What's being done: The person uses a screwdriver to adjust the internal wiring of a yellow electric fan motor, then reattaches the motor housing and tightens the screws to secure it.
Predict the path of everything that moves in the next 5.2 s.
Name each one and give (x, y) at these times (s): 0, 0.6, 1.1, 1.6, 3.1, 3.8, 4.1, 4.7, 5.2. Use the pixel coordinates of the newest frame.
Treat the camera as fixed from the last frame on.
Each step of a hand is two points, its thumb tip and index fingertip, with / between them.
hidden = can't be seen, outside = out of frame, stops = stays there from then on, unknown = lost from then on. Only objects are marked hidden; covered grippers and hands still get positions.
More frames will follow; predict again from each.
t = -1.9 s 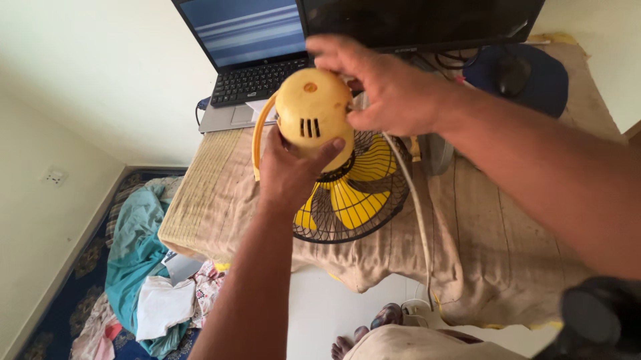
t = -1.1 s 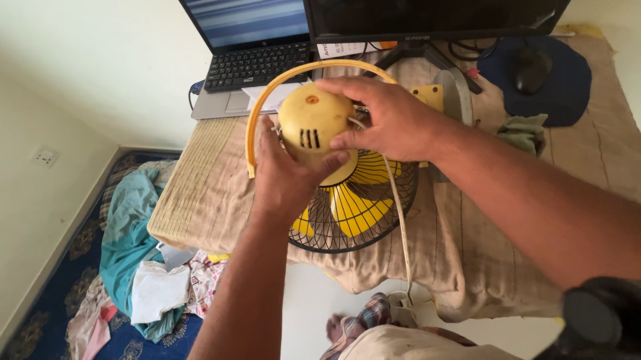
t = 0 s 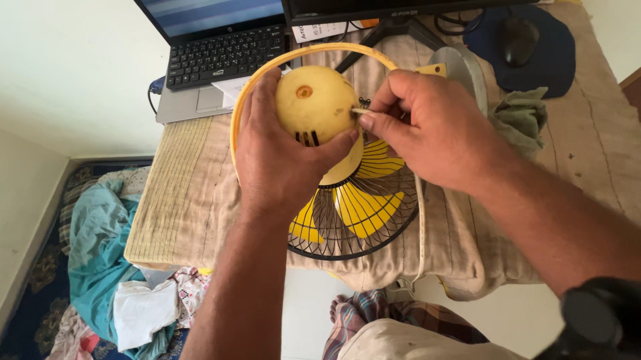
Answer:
yellow fan motor housing: (317, 112) (339, 113) (360, 91) (374, 90) (321, 133) (329, 136) (328, 140) (331, 133) (331, 133)
white power cord: (421, 210) (423, 209) (447, 199) (456, 203) (405, 228) (406, 223) (387, 202) stops
left hand: (349, 135)/(269, 70) (381, 156)/(281, 61) (324, 148)/(287, 129) (339, 146)/(334, 135) (352, 157)/(295, 87) (355, 162)/(305, 90) (350, 169)/(306, 97) (352, 175)/(298, 90) (347, 176)/(302, 89)
right hand: (362, 120)/(375, 119) (387, 135)/(384, 134) (431, 102)/(416, 116) (450, 111)/(432, 118) (353, 138)/(346, 105) (361, 149)/(359, 115) (353, 152)/(356, 102) (342, 160)/(341, 100) (338, 160)/(344, 100)

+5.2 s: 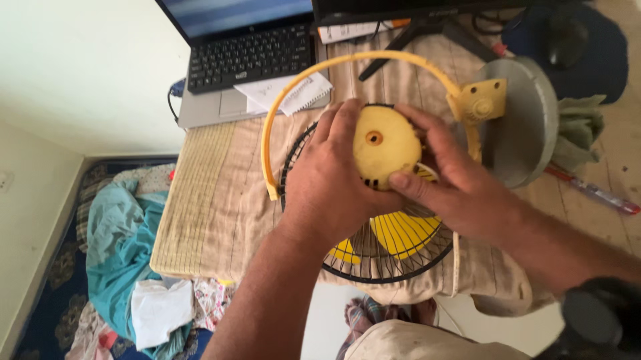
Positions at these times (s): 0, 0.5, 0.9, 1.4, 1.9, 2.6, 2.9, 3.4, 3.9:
yellow fan motor housing: (384, 148) (386, 156) (383, 155) (386, 144) (394, 148) (392, 146) (392, 145) (394, 142) (396, 140)
left hand: (402, 198)/(351, 98) (407, 202)/(355, 94) (409, 201)/(348, 100) (408, 194)/(347, 93) (430, 195)/(348, 93) (437, 183)/(345, 104) (436, 179)/(345, 103) (431, 170)/(346, 101) (431, 169)/(346, 100)
right hand: (392, 179)/(396, 110) (459, 154)/(460, 108) (528, 77)/(534, 68) (538, 53)/(538, 47) (443, 50)/(440, 48) (412, 117)/(418, 113) (416, 124)/(422, 128) (417, 121)/(419, 127) (416, 123)/(414, 123)

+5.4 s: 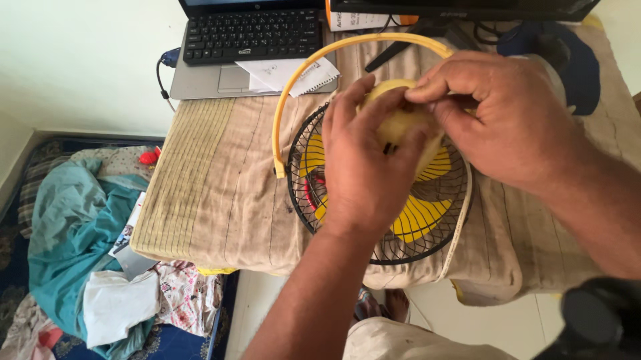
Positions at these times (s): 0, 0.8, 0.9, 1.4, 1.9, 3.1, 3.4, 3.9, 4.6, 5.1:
yellow fan motor housing: (406, 126) (413, 141) (414, 142) (410, 150) (412, 147) (408, 138) stops
small metal screw: (407, 97) (401, 104) (398, 103) (397, 108) (400, 105) (397, 97) hidden hidden hidden hidden
red and clear tester screwdriver: (568, 187) (568, 187) (568, 187) (593, 178) outside (456, 6) outside outside outside outside
left hand: (421, 132)/(399, 91) (405, 111)/(395, 113) (403, 111)/(393, 113) (401, 114)/(389, 115) (403, 112)/(391, 112) (402, 106)/(390, 104) (401, 97)/(388, 91) (398, 92)/(388, 82) (397, 95)/(387, 86) (397, 97)/(386, 88)
right hand: (436, 99)/(420, 93) (607, 140)/(613, 133) (590, 184)/(595, 171) (601, 187)/(609, 186) outside outside outside outside outside outside

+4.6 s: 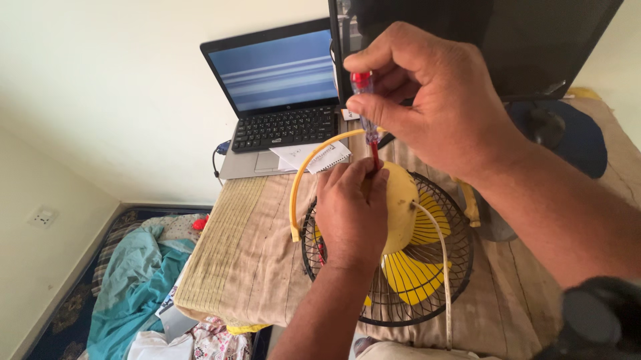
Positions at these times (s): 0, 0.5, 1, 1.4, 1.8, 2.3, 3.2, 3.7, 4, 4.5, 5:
right hand: (352, 99)/(356, 69) (347, 104)/(372, 66) (349, 103)/(367, 73) (364, 121)/(334, 78) (357, 124)/(337, 74) (364, 109)/(341, 65) (368, 112)/(348, 61) (362, 116)/(356, 77) (357, 120)/(365, 80) (358, 113)/(345, 78) (357, 110)/(369, 76)

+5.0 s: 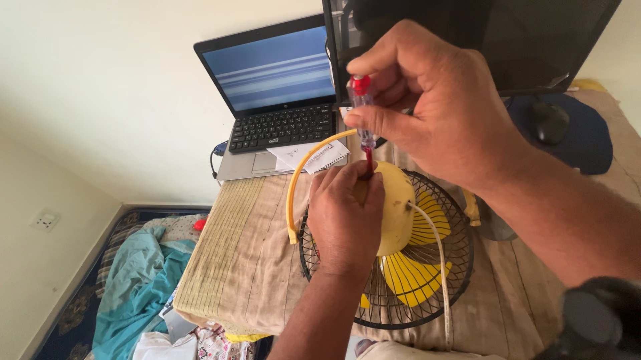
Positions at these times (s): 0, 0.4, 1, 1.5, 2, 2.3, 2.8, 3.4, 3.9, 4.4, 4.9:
red and clear tester screwdriver: (365, 118) (365, 118) (360, 121) (354, 126) (358, 120) (360, 118) (358, 122) (360, 120) (352, 127) (365, 120) (354, 123)
right hand: (348, 112)/(360, 76) (348, 116)/(345, 72) (343, 121)/(351, 85) (347, 127)/(336, 84) (341, 122)/(353, 77) (339, 120)/(339, 73) (359, 125)/(329, 77) (342, 142)/(337, 75) (345, 139)/(330, 81) (351, 136)/(341, 72) (350, 136)/(329, 80)

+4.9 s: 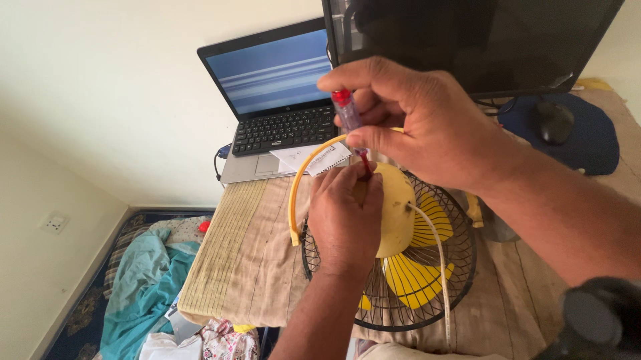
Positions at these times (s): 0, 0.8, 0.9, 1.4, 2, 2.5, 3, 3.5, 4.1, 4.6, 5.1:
right hand: (348, 138)/(326, 84) (349, 146)/(328, 87) (343, 149)/(334, 90) (357, 142)/(324, 78) (339, 142)/(328, 76) (340, 147)/(328, 89) (347, 140)/(320, 88) (339, 149)/(338, 80) (345, 147)/(335, 86) (347, 156)/(327, 95) (352, 145)/(327, 80)

